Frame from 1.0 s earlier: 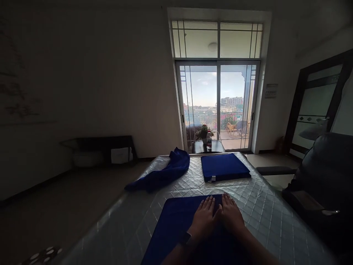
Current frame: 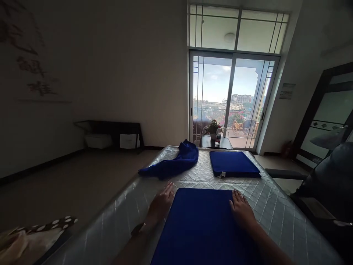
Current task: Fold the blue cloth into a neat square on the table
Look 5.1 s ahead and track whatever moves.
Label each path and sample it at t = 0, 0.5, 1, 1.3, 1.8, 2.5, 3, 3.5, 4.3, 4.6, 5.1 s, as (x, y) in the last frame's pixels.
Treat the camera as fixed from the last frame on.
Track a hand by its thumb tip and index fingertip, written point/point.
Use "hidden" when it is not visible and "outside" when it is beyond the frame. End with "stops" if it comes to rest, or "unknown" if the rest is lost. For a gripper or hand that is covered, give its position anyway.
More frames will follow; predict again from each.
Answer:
folded blue cloth: (202, 225) (202, 225) (202, 225) (202, 225) (202, 225) (205, 226) (205, 222) (205, 221) (206, 212) (207, 206) (206, 208)
left hand: (174, 190)/(175, 184) (188, 201)/(185, 191) (189, 203)/(185, 191) (203, 195)/(196, 188) (232, 201)/(227, 190) (178, 187)/(180, 187) (178, 185)/(179, 188) (180, 189)/(179, 190) (180, 181)/(179, 179) (184, 178)/(183, 177) (183, 178)/(182, 178)
right hand: (230, 201)/(233, 191) (230, 200)/(233, 191) (232, 201)/(234, 191) (232, 201)/(234, 190) (233, 202)/(233, 191) (235, 197)/(236, 189) (240, 190)/(237, 189) (238, 189)/(238, 191) (236, 181)/(234, 180) (236, 180)/(233, 178) (236, 178)/(232, 175)

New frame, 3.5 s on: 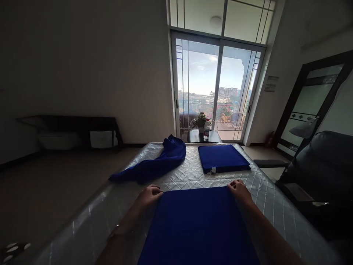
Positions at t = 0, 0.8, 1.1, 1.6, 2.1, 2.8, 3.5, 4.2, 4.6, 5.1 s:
folded blue cloth: (196, 225) (197, 215) (197, 208) (196, 210) (195, 209) (197, 212) stops
left hand: (164, 193)/(164, 195) (165, 184)/(164, 182) (169, 179)/(168, 179) (169, 180)/(168, 179) (168, 180)/(168, 179) (224, 187)/(223, 179) (186, 184)/(178, 177) (180, 184)/(175, 177) (180, 183)/(174, 176) (225, 196)/(218, 186)
right hand: (229, 185)/(229, 187) (227, 176)/(225, 176) (227, 175)/(224, 174) (228, 174)/(223, 170) (221, 185)/(222, 176) (221, 188)/(221, 177) (221, 185)/(222, 177) (219, 189)/(221, 180) stops

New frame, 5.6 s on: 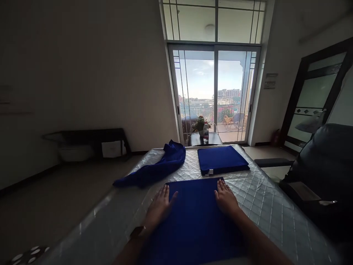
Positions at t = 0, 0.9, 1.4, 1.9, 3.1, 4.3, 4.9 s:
left hand: (175, 194)/(166, 187) (175, 194)/(165, 186) (228, 203)/(224, 191) (174, 208)/(170, 197) (187, 209)/(182, 195) unknown
right hand: (215, 191)/(218, 182) (218, 204)/(219, 191) (219, 209)/(217, 192) (218, 203)/(220, 191) (220, 213)/(222, 199) (219, 216)/(222, 201) (221, 228)/(222, 210)

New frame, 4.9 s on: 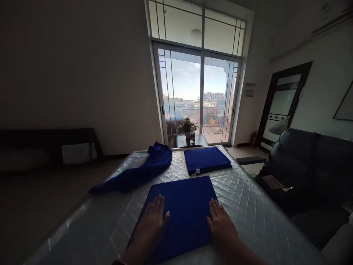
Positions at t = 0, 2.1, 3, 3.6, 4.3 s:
right hand: (208, 217)/(208, 202) (205, 199)/(208, 189) (206, 198)/(208, 188) (206, 198)/(208, 188) (202, 184)/(205, 177)

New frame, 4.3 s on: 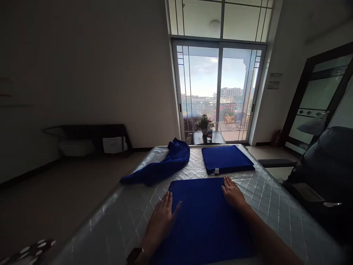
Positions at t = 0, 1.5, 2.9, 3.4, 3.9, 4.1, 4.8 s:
left hand: (181, 205)/(171, 193) (182, 187)/(174, 181) (184, 185)/(175, 180) (218, 189)/(216, 180) (186, 186)/(180, 180) stops

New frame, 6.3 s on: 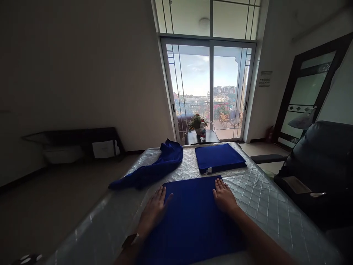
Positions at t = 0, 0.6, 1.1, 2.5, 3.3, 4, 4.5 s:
left hand: (170, 197)/(165, 188) (171, 197)/(164, 188) (171, 197)/(165, 188) (175, 187)/(174, 181) (164, 184)/(165, 183) (163, 179)/(163, 178) (163, 180)/(165, 179)
right hand: (214, 190)/(216, 181) (214, 190)/(217, 181) (212, 184)/(214, 176) (213, 184)/(215, 176) (221, 178)/(219, 176) (220, 176)/(217, 173) (215, 180)/(215, 173)

